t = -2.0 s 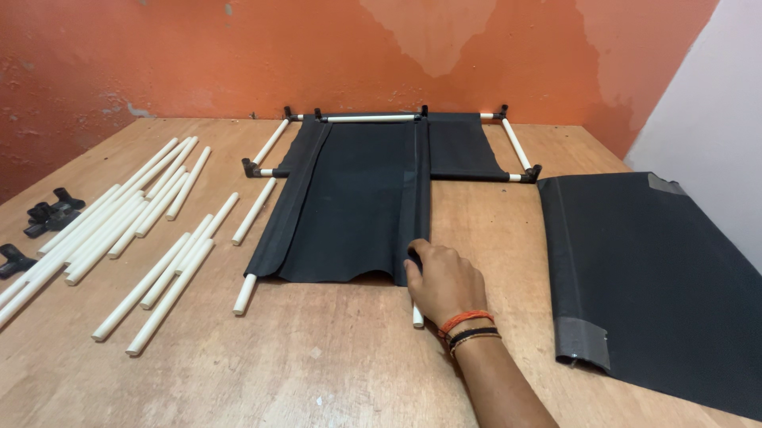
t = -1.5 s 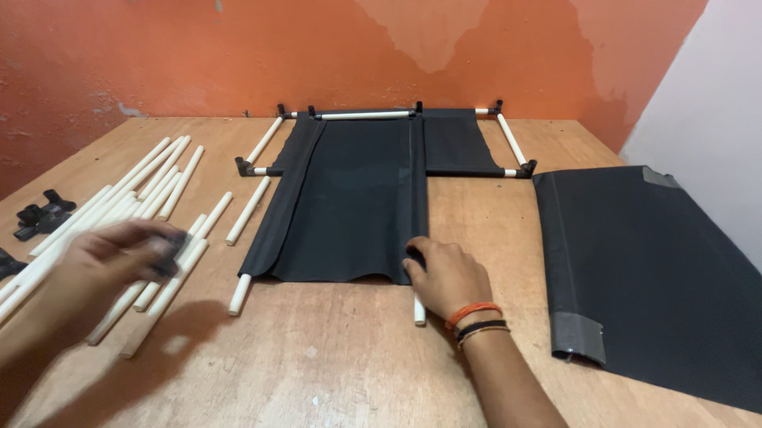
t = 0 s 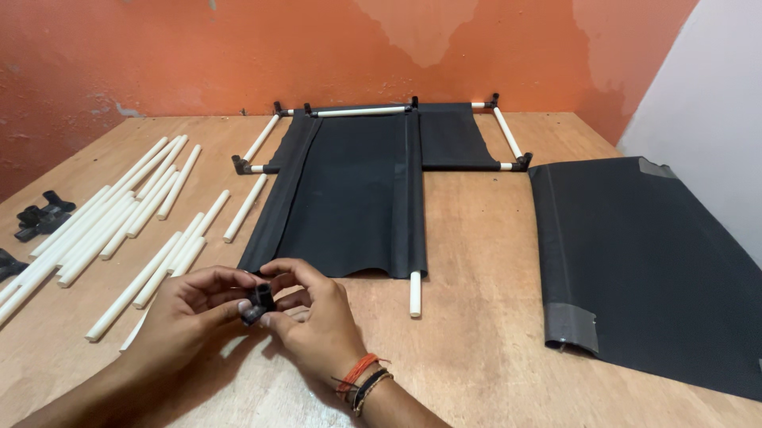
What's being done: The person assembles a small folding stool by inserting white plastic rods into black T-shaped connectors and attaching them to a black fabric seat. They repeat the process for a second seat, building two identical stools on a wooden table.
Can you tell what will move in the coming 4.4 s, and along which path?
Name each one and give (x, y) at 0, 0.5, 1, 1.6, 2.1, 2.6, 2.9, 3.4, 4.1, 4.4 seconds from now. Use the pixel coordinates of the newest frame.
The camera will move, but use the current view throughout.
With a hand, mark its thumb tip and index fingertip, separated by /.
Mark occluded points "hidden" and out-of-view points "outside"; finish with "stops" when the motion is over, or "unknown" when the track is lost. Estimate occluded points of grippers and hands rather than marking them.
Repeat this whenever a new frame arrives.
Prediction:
black plastic corner connector: (258, 304) (282, 302) (279, 297) (270, 311) (283, 307) (259, 313) (253, 323) (238, 316) (237, 316) (230, 316)
left hand: (255, 301)/(261, 288) (248, 284)/(230, 258) (248, 283)/(250, 297) (246, 287)/(255, 292) (249, 287)/(259, 296) (246, 285)/(255, 290) (245, 285)/(261, 287) (241, 281)/(260, 285) (240, 271)/(254, 276) (242, 275)/(252, 279)
right hand: (261, 319)/(261, 276) (282, 317)/(283, 300) (273, 318)/(276, 293) (282, 322)/(262, 302) (281, 317)/(279, 306) (231, 346)/(268, 316) (222, 358)/(265, 330) (210, 346)/(224, 311) (228, 335)/(223, 303) (223, 337)/(222, 308)

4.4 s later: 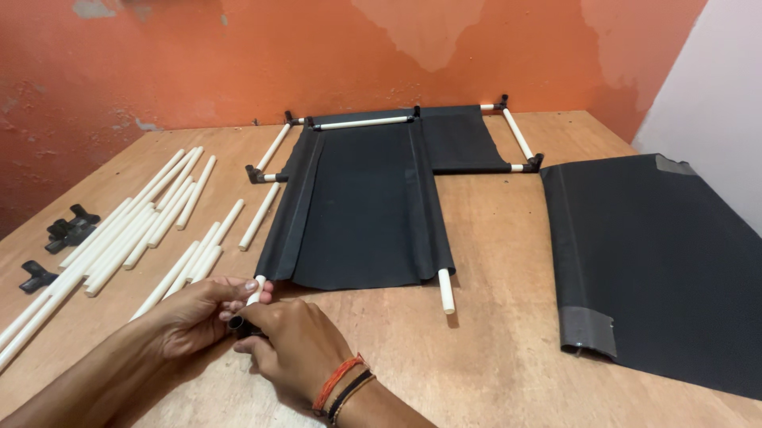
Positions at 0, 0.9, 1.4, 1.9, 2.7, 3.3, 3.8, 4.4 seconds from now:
black fabric panel with white rods: (361, 203) (359, 202) (357, 198) (355, 198) (348, 192) (348, 193) (348, 192) (340, 193)
black plastic corner connector: (244, 326) (247, 319) (256, 317) (250, 325) (233, 311) (191, 312) stops
black plastic corner connector: (38, 277) (38, 277) (38, 277) (38, 277) (38, 277) (44, 277) (180, 252) (294, 328)
left hand: (255, 284)/(265, 288) (254, 275)/(268, 281) (262, 279)/(272, 293) (249, 293)/(246, 293) (233, 317)/(227, 293) (46, 258)/(50, 253) (163, 253)/(170, 234) (284, 332)/(300, 314)
right hand: (237, 349)/(235, 319) (244, 334)/(233, 307) (245, 340)/(246, 306) (350, 268)/(359, 249) (397, 260)/(408, 243) (410, 257)/(426, 243) (406, 263)/(428, 253) (384, 267)/(400, 253)

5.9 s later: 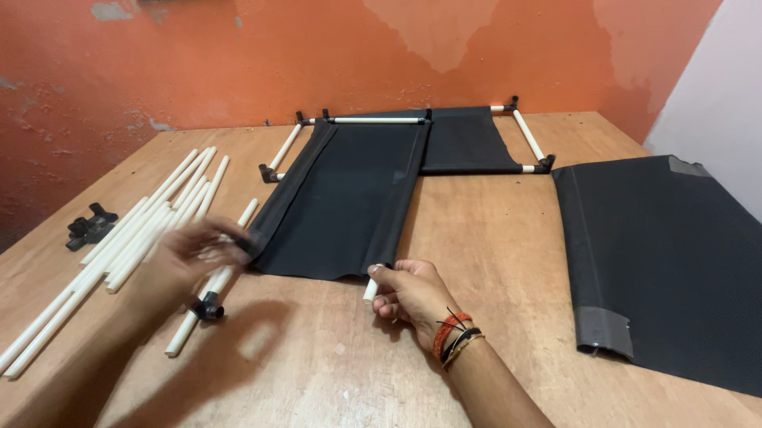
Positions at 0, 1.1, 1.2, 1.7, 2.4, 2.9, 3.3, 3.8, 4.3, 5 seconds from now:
black plastic corner connector: (244, 244) (99, 249) (98, 251) (92, 253) (81, 255) stops
black plastic corner connector: hidden hidden hidden (79, 242) (188, 200) (321, 293) (334, 309) (338, 322) (336, 316) (330, 304)
left hand: (225, 254)/(235, 242) (100, 232)/(94, 236) (100, 232)/(90, 247) (97, 240)/(77, 258) (188, 222)/(185, 193) (321, 317)/(324, 298) (330, 330)/(337, 303) (332, 335)/(343, 326) (329, 327)/(338, 308) (318, 307)/(330, 303)

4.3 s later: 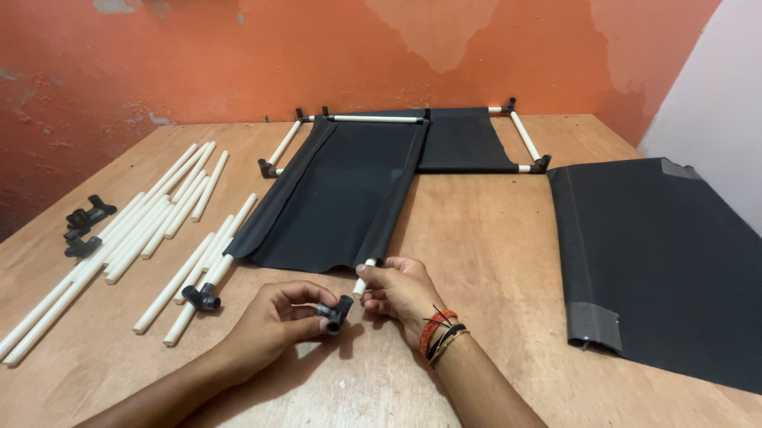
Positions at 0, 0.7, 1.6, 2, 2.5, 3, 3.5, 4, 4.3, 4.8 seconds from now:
black plastic corner connector: (336, 314) (329, 303) (322, 299) (329, 306) (334, 301) (333, 301) (328, 308) (336, 315) (337, 305) (334, 304)
left hand: (328, 325)/(337, 306) (318, 305)/(329, 301) (318, 302)/(331, 292) (320, 297)/(336, 299) (319, 293)/(342, 293) (328, 309)/(337, 300) (322, 307)/(339, 297) (320, 321)/(347, 302) (326, 299)/(347, 301) (322, 300)/(337, 296)

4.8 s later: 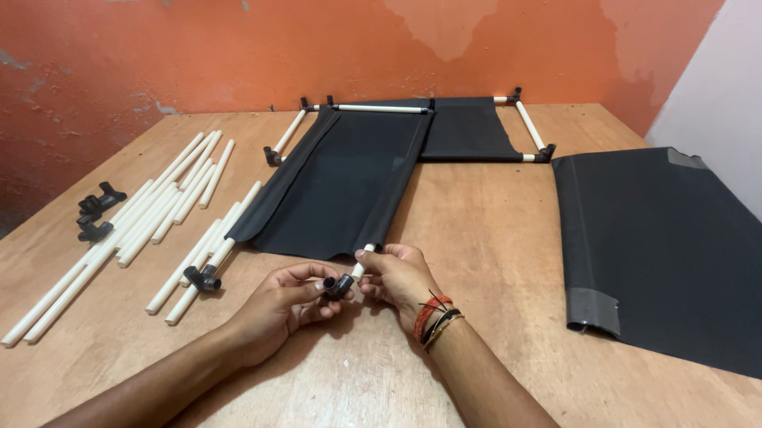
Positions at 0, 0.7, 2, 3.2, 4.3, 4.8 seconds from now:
black plastic corner connector: (337, 287) (347, 267) (355, 275) (362, 275) (375, 276) (378, 298)
left hand: (325, 282)/(340, 279) (343, 274)/(354, 272) (361, 292)/(360, 268) (367, 291)/(371, 266) (384, 285)/(381, 270) (375, 312)/(379, 295)
right hand: (360, 251)/(364, 258) (369, 241)/(367, 255) (371, 244)/(366, 254) (374, 241)/(370, 259) (384, 237)/(382, 262) (386, 251)/(416, 274)

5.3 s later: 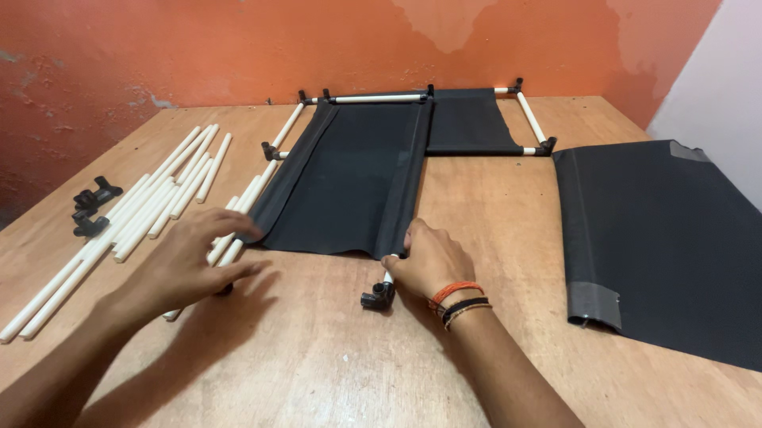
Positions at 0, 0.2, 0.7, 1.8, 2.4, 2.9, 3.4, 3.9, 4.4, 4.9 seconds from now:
black plastic corner connector: (223, 288) (218, 281) (236, 278) (242, 280) stops
long white plastic rod: (105, 251) (105, 251) (105, 251) (111, 249) (119, 208) (128, 213) (141, 213) stops
left hand: (257, 268)/(257, 240) (239, 277)/(234, 264) (260, 288)/(251, 260) (110, 257)/(103, 240) (89, 237)/(86, 234) (100, 239)/(105, 234) (93, 238)/(86, 235) (91, 249)/(90, 249) (142, 243)/(132, 234) (166, 258)/(159, 248)
right hand: (388, 262)/(410, 253) (401, 262)/(413, 244) (424, 241)/(432, 232) (415, 233)/(430, 232) (414, 234)/(429, 233) stops

